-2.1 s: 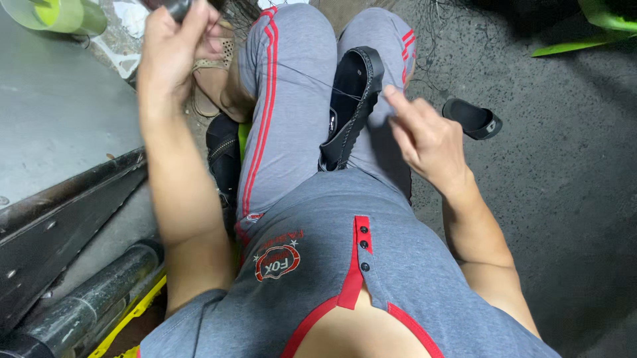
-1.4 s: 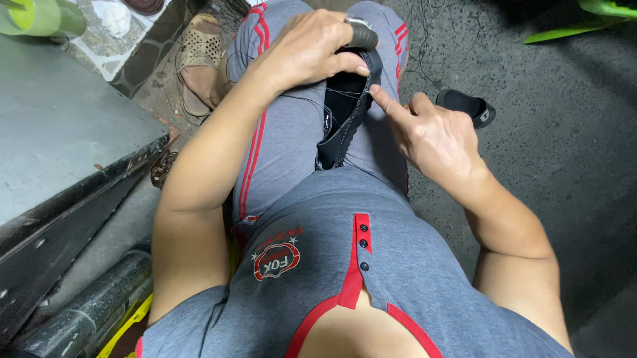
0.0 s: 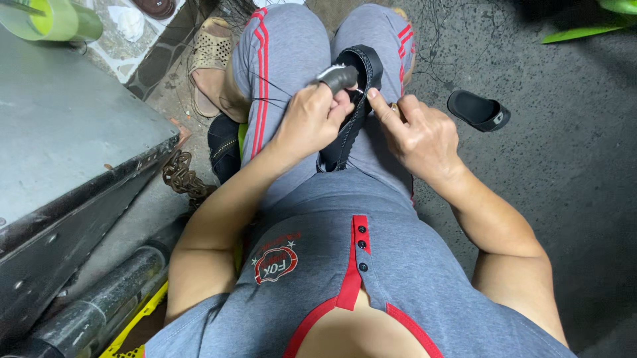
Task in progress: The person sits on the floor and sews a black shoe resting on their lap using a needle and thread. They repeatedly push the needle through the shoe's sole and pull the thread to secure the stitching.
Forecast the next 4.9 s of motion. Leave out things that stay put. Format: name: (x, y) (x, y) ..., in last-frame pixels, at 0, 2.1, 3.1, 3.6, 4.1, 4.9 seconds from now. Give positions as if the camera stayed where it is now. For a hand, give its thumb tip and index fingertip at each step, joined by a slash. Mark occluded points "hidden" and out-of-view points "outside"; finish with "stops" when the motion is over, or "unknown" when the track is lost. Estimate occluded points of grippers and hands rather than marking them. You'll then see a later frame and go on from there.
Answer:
wooden-handled stitching awl: (394, 107) (599, 113) (391, 106) (410, 107) (396, 113) (396, 100)
black sewing thread: (271, 89) hidden (380, 73) (318, 152) (305, 87) (339, 88)
left hand: (348, 101)/(348, 98) (329, 93)/(336, 86) outside (336, 131)/(345, 127) (273, 42)/(273, 40) (373, 70)/(341, 51)
right hand: (392, 112)/(371, 96) outside (361, 109)/(367, 115) (384, 109)/(383, 91) (388, 122)/(373, 95) (390, 114)/(375, 85)

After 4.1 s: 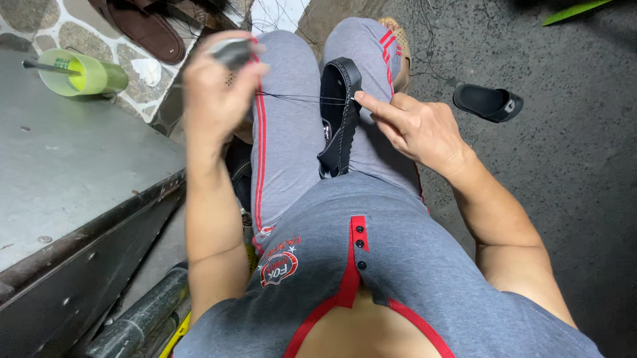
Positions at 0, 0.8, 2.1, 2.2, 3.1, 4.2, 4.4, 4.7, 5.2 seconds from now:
black slide sandal with stitched sole: (339, 115) (341, 114) (351, 117) (353, 116) (341, 116) stops
wooden-handled stitching awl: (386, 109) (385, 98) (399, 102) (426, 103) (382, 130) (395, 100) (398, 89) (393, 90) (408, 80)
black sewing thread: (297, 97) (332, 95) (271, 107) (273, 107) (267, 108) (271, 96) (260, 101) (355, 91) (271, 78)
left hand: (263, 63)/(262, 61) (360, 74)/(329, 62) (350, 102)/(353, 83) (350, 92)/(357, 78) (354, 110)/(349, 113) (340, 106)/(341, 95) (342, 98)/(341, 89) outside (360, 116)/(367, 117)
right hand: (381, 119)/(361, 96) (382, 111)/(363, 87) (399, 112)/(373, 97) (428, 118)/(394, 96) (360, 130)/(355, 127) (368, 108)/(377, 70) (370, 99)/(378, 98) (362, 106)/(365, 108) (377, 100)/(375, 90)

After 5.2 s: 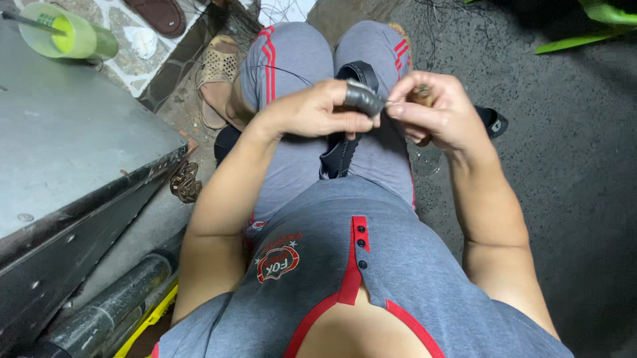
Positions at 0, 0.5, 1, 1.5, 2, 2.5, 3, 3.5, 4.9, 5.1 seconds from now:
wooden-handled stitching awl: (422, 94) (426, 112) (402, 109) (410, 108) (396, 103) (394, 99) (400, 100) (426, 120) (412, 107) (387, 118)
black sewing thread: (287, 73) (287, 85) (348, 98) (348, 98) (348, 98) (264, 102) (270, 106) (276, 104) (268, 112) (268, 112)
left hand: (373, 124)/(380, 126) (180, 59)/(161, 65) (364, 86)/(371, 67) (376, 83)/(347, 70) (364, 84)/(362, 48) (356, 118)/(360, 114) (347, 103)/(350, 81) (344, 96)/(343, 95) (347, 103)/(348, 108) (349, 103)/(349, 107)
right hand: (389, 109)/(388, 99) (417, 123)/(404, 93) (398, 122)/(380, 95) (404, 123)/(384, 96) (382, 110)/(372, 92) (387, 103)/(373, 93) (395, 110)/(369, 90) (400, 127)/(398, 100) (400, 110)/(395, 96) (383, 124)/(377, 114)

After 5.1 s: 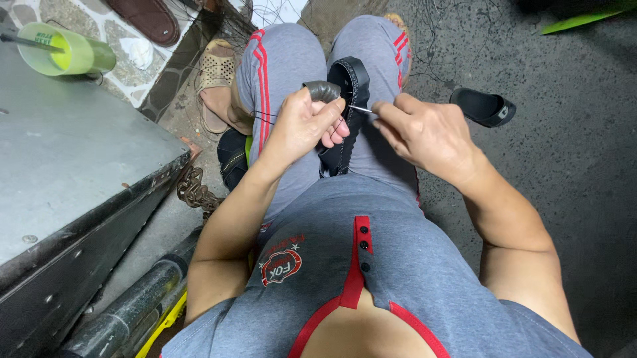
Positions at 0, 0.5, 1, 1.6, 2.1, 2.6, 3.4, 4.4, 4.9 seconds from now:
black slide sandal with stitched sole: (347, 115) (347, 115) (347, 115) (347, 115) (347, 115) (347, 113) (349, 112) (366, 123) (345, 123)
wooden-handled stitching awl: (384, 116) (613, 42) (399, 88) (407, 85) (410, 109) (401, 96) (397, 91) (425, 134) (404, 131)
black sewing thread: (264, 116) (267, 111) (368, 80) (320, 91) (291, 98) (299, 105) stops
left hand: (344, 103)/(345, 106) (337, 99)/(346, 78) (325, 71)/(318, 77) outside (146, 33)/(146, 37) (352, 85)/(357, 51) (364, 77)/(329, 66) (361, 171)/(341, 166) (323, 165)/(321, 167)
right hand: (379, 123)/(374, 112) outside (370, 94)/(382, 97) (372, 101)/(377, 101) (407, 116)/(389, 90) (398, 112)/(374, 85) (393, 104)/(372, 81) (415, 139)/(405, 124) (394, 131)/(384, 119)

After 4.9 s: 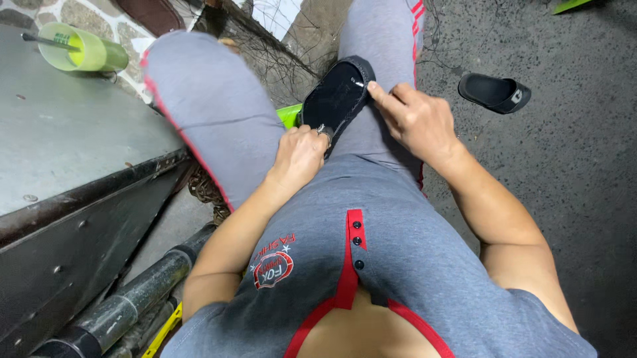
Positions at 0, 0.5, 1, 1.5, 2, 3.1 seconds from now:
black sewing thread: (224, 120) (274, 106) (251, 103) (273, 95) (268, 107) (267, 104)
left hand: (320, 148)/(317, 151) (98, 134)/(104, 106) (313, 102)/(320, 57) (101, 133)/(92, 110) (347, 110)/(342, 98) (346, 104)/(341, 86)

